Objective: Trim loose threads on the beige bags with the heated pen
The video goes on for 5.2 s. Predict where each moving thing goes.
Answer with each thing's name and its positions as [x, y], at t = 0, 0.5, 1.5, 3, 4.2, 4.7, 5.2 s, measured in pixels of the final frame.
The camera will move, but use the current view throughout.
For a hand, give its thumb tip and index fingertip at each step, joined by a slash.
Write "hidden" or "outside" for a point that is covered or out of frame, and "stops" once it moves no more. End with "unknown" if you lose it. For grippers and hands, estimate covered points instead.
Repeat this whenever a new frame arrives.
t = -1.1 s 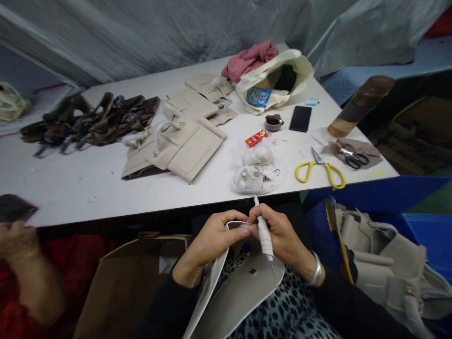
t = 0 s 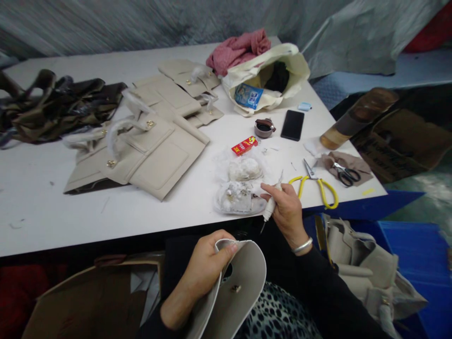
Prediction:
white heated pen: [271, 205] [267, 198] [267, 211] [269, 192] [279, 217] [268, 221] [275, 222]
beige leather bag: [232, 287] [229, 276] [223, 280] [224, 279] [222, 287] [220, 296] [217, 310]
left hand: [237, 245]/[235, 250] [233, 238]/[230, 244] [231, 236]/[229, 243] [230, 236]/[228, 243] [230, 238]/[228, 242] [231, 241]/[231, 244] [235, 246]/[235, 248]
right hand: [267, 195]/[261, 186] [256, 196]/[257, 190] [266, 204]/[252, 206] [260, 188]/[255, 186] [255, 209]/[254, 208] [247, 212]/[247, 209] [254, 223]/[250, 229]

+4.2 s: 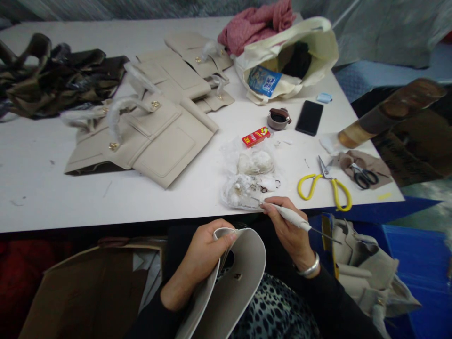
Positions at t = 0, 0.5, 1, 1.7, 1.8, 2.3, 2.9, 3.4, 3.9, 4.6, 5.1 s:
white heated pen: [291, 217] [280, 220] [289, 222] [279, 226] [288, 233] [306, 214] [285, 221] [286, 222] [271, 221] [271, 248] [297, 300]
beige leather bag: [227, 282] [225, 292] [222, 306] [225, 310] [225, 307] [226, 298] [218, 295] [212, 304] [215, 307] [214, 313] [214, 326]
left hand: [237, 234]/[234, 238] [238, 237]/[237, 239] [242, 243]/[241, 244] [248, 255]/[246, 258] [250, 258]/[245, 260] [241, 243]/[235, 246] [227, 232]/[222, 236] [225, 235]/[220, 238] [227, 239]/[223, 240] [226, 241]/[222, 243] [224, 249]/[218, 249]
right hand: [265, 206]/[265, 205] [258, 209]/[257, 206] [266, 222]/[260, 227] [257, 232]/[256, 244] [259, 242]/[258, 253] [282, 204]/[274, 205] [263, 208]/[259, 207] [260, 219]/[254, 222] [246, 224]/[242, 232] [239, 246]/[234, 246] [249, 275]/[241, 270]

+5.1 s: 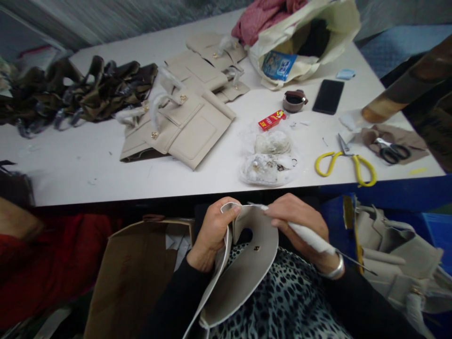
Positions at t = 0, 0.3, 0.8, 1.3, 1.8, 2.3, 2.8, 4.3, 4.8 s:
white heated pen: [309, 237] [322, 233] [291, 251] [252, 256] [257, 265] [266, 270] [262, 270] [316, 201] [305, 187]
beige leather bag: [240, 262] [238, 277] [148, 280] [162, 277] [188, 253] [195, 258] [174, 309] [218, 262] [234, 249]
left hand: [245, 208]/[240, 211] [248, 219]/[240, 220] [58, 271]/[36, 280] [82, 330]/outside [149, 253]/[139, 259] [145, 271]/[145, 268] [64, 335]/outside [244, 213]/[243, 213] [258, 206]/[257, 208]
right hand: [268, 223]/[261, 217] [289, 211]/[281, 206] [263, 238]/[268, 231] [222, 263]/[244, 246] [233, 263]/[249, 262] [238, 260]/[251, 264] [223, 269]/[245, 263] [293, 185]/[290, 181] [284, 178]/[282, 179]

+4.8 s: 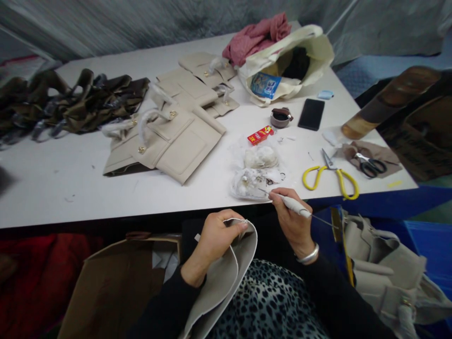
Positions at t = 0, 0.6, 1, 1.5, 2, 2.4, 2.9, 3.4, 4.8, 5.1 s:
white heated pen: [293, 204] [288, 201] [293, 200] [285, 206] [279, 206] [303, 206] [290, 200] [300, 200] [289, 251] [284, 298]
beige leather bag: [222, 273] [223, 274] [224, 277] [226, 281] [226, 280] [221, 277] [217, 276] [218, 278] [222, 290] [220, 296]
left hand: [248, 224]/[246, 226] [247, 224]/[246, 224] [250, 226]/[249, 227] [253, 230]/[251, 230] [251, 229]/[249, 230] [245, 223]/[242, 224] [239, 222]/[235, 222] [239, 225]/[238, 224] [243, 235]/[242, 234] [245, 238]/[243, 237]
right hand: [272, 195]/[271, 195] [268, 193]/[267, 194] [275, 197]/[270, 204] [263, 208]/[262, 216] [258, 210]/[257, 218] [279, 198]/[274, 202] [271, 192]/[268, 191] [274, 197]/[269, 201] [257, 249]/[257, 250] [260, 269]/[257, 269]

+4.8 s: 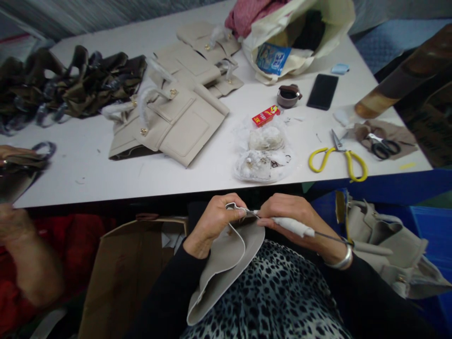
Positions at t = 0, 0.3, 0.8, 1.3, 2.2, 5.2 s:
white heated pen: [291, 226] [285, 267] [350, 253] [325, 271] [261, 249] [439, 298]
beige leather bag: [226, 261] [224, 265] [224, 270] [203, 273] [223, 305] hidden
left hand: [246, 213]/[245, 213] [248, 216]/[246, 216] [242, 218]/[237, 218] [200, 212]/[198, 214] [245, 240]/[243, 247] unknown
right hand: [260, 224]/[260, 226] [262, 243]/[260, 243] [315, 229]/[299, 211] [293, 242]/[285, 235] [239, 253]/[250, 250] [385, 254]/[390, 225]

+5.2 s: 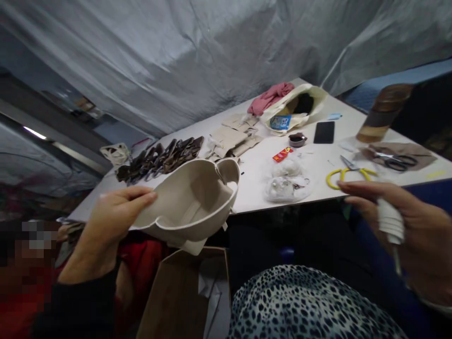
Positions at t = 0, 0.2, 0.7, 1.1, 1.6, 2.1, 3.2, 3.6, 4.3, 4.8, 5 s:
white heated pen: [388, 219] [315, 219] [293, 231] [307, 242] [291, 241] [294, 221] [309, 190] [306, 191] [318, 192] [304, 195] [300, 193]
beige leather bag: hidden [215, 239] [237, 261] [236, 274] [249, 286] [260, 257] [267, 240] [266, 240] [269, 242] stops
right hand: [352, 202]/[349, 187] [280, 218]/[278, 191] [277, 245]/[279, 228] [278, 245]/[281, 240] [269, 234]/[270, 237] [276, 213]/[272, 210] [293, 187]/[291, 186] [291, 188]/[290, 187] [295, 189]/[294, 188] [288, 198]/[289, 205] [285, 198]/[288, 207]

